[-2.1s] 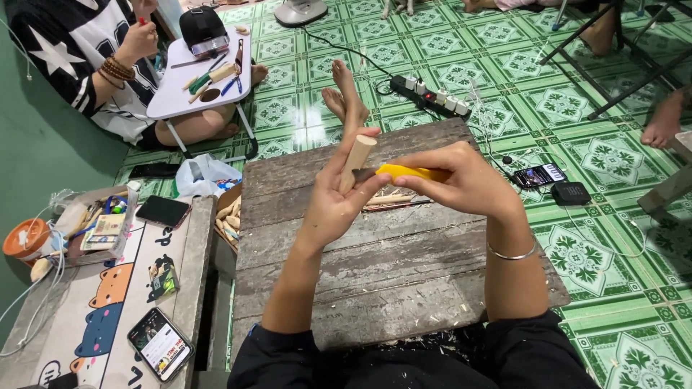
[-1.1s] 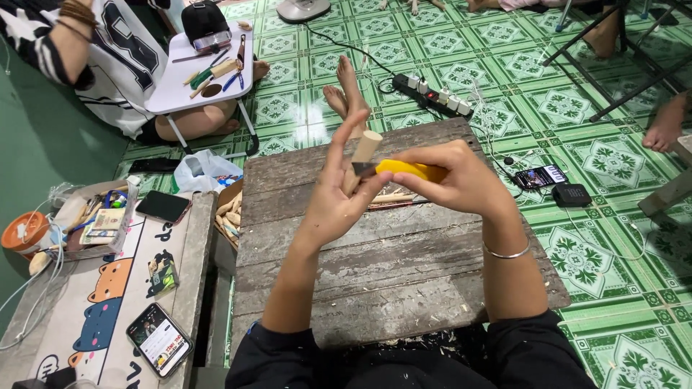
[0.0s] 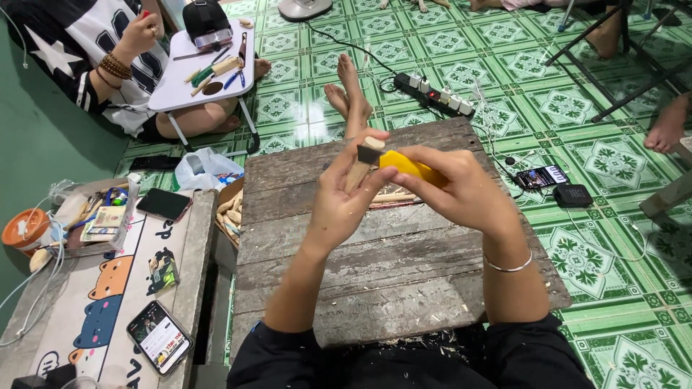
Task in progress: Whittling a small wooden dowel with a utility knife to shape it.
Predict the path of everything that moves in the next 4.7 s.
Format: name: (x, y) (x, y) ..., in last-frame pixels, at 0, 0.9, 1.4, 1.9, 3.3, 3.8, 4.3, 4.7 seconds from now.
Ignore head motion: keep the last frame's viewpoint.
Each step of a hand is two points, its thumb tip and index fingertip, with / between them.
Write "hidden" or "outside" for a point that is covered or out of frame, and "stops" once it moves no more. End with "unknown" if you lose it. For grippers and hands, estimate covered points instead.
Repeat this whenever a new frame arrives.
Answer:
wooden dowel: (362, 164) (365, 167) (358, 162) (359, 163) (355, 165) (356, 163) (344, 162) (355, 171)
yellow utility knife: (403, 165) (406, 181) (401, 168) (399, 163) (394, 179) (394, 178) (390, 169) (395, 187)
left hand: (397, 168)/(393, 133) (396, 182)/(385, 125) (393, 172)/(376, 128) (393, 168)/(383, 171) (394, 188)/(374, 190) (390, 180)/(373, 184) (384, 164)/(372, 170) (387, 192)/(368, 189)
right hand: (398, 182)/(391, 164) (404, 189)/(393, 175) (399, 183)/(392, 161) (397, 175)/(388, 154) (395, 193)/(387, 169) (395, 191)/(383, 163) (387, 183)/(378, 152) (396, 200)/(388, 179)

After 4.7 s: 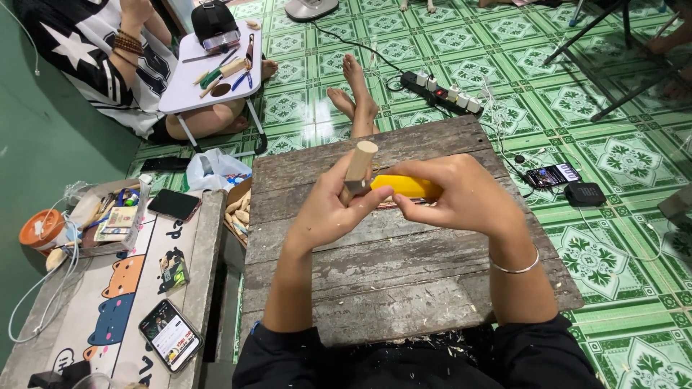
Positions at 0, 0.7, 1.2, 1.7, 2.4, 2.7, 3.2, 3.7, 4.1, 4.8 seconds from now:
wooden dowel: (357, 171) (357, 171) (353, 167) (350, 163) (343, 163) (356, 161) (350, 155) (340, 158) (357, 158) (351, 158)
yellow utility knife: (398, 186) (396, 185) (396, 185) (390, 181) (386, 169) (394, 174) (387, 169) (381, 165) (395, 172) (394, 171)
left hand: (390, 191)/(371, 188) (392, 190)/(370, 193) (385, 189)/(374, 140) (387, 186)/(364, 111) (372, 162)/(336, 118) (389, 179)/(365, 119) (381, 168)/(359, 117) (375, 158)/(346, 112) (387, 173)/(368, 115) (384, 174)/(367, 119)
right hand: (399, 199)/(391, 178) (400, 199)/(390, 180) (396, 204)/(389, 176) (392, 195)/(382, 166) (382, 184)/(376, 150) (392, 186)/(386, 159) (385, 181)/(379, 149) (377, 182)/(376, 145) (395, 181)/(388, 154) (393, 181)/(386, 153)

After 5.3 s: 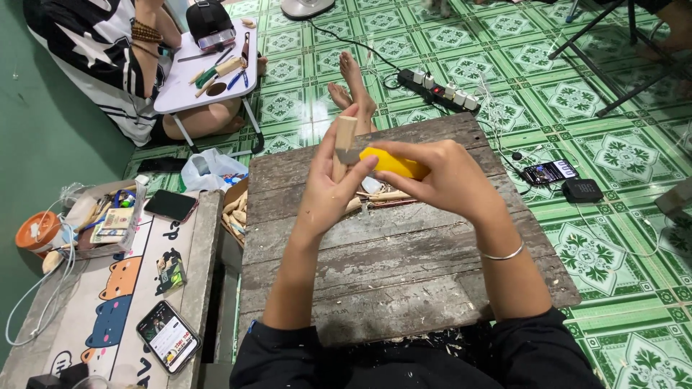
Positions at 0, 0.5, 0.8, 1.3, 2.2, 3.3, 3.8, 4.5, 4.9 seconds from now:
wooden dowel: (343, 147) (345, 146) (338, 149) (344, 157) (339, 152) (349, 162) (351, 163) (347, 156) (347, 156)
left hand: (376, 154)/(356, 101) (376, 153)/(356, 109) (374, 150)/(349, 100) (376, 168)/(365, 116) (372, 153)/(359, 117) (375, 182)/(356, 139) (388, 179)/(374, 179) (383, 162)/(372, 166) (377, 152)/(367, 161)
right hand: (384, 176)/(375, 147) (382, 171)/(373, 139) (378, 173)/(373, 140) (393, 175)/(388, 147) (381, 175)/(375, 140) (396, 184)/(385, 159) (396, 188)/(383, 160) (389, 176)/(381, 148) (385, 170)/(380, 140)

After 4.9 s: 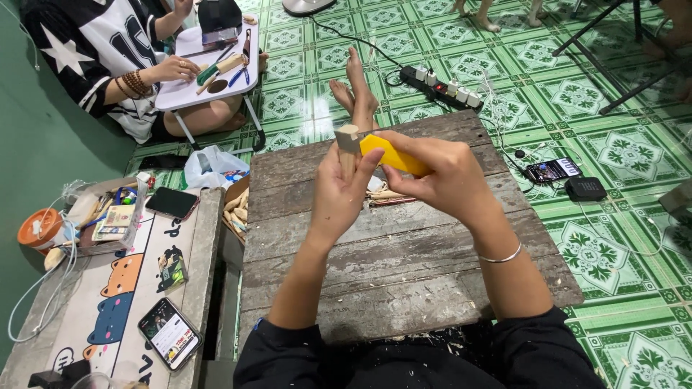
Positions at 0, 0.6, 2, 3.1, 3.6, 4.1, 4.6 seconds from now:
left hand: (379, 149)/(368, 158) (390, 153)/(373, 155) (388, 158)/(369, 159) (381, 157)/(362, 165) (391, 163)/(369, 152) (385, 165)/(358, 102) (387, 156)/(362, 101)
right hand: (387, 167)/(382, 136) (390, 167)/(383, 141) (386, 169)/(380, 143) (384, 165)/(380, 138) (387, 171)/(383, 145) (389, 177)/(383, 151) (387, 167)/(383, 142)

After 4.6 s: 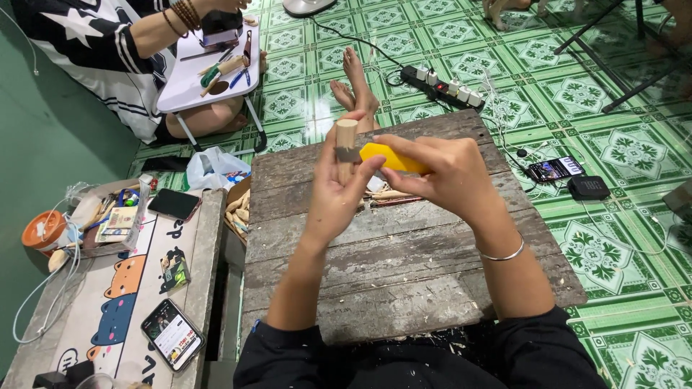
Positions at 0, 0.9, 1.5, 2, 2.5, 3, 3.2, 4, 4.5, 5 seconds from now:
wooden dowel: (345, 150) (343, 149) (359, 158) (339, 158) (328, 151) (330, 152) (331, 152) (336, 153) stops
yellow utility knife: (384, 158) (386, 159) (385, 173) (373, 173) (377, 160) (382, 156) (381, 153) (378, 156) (375, 148) (384, 151)
left hand: (385, 155)/(360, 101) (380, 162)/(357, 111) (384, 169)/(389, 156) (368, 167)/(375, 155) (361, 156)/(345, 110) (376, 156)/(353, 165) (376, 153)/(350, 172) (378, 156)/(360, 158) (374, 143)/(355, 165) (385, 150)/(360, 168)
right hand: (386, 166)/(381, 142) (386, 167)/(385, 143) (599, 381)/(617, 372) (421, 203)/(422, 194) (394, 180)/(380, 152) (392, 171)/(391, 146) (391, 168)/(391, 143) (389, 171)/(387, 146) (380, 166)/(382, 139) (393, 166)/(391, 140)

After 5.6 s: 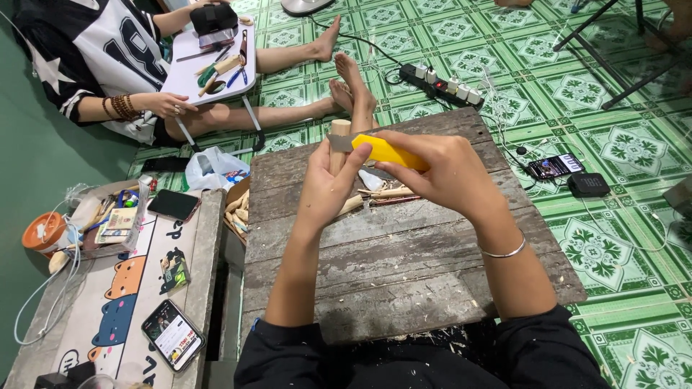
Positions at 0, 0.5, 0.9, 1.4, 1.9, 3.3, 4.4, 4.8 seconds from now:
wooden dowel: (338, 147) (336, 148) (338, 155) (337, 156) (330, 157) (343, 159) (351, 154) (347, 159)
yellow utility knife: (377, 150) (380, 154) (377, 147) (381, 163) (373, 152) (381, 169) (389, 167) (388, 164)
left hand: (370, 149)/(361, 154) (372, 146)/(358, 150) (370, 145)/(362, 165) (385, 165)/(361, 170) (369, 147)/(352, 170) (381, 178)/(364, 166) (390, 177)/(374, 175) (384, 172)/(370, 184)
right hand: (383, 167)/(377, 136) (386, 168)/(378, 138) (384, 165)/(377, 133) (387, 175)/(381, 149) (377, 171)/(372, 136) (391, 180)/(381, 152) (398, 181)/(390, 154) (396, 175)/(384, 147)

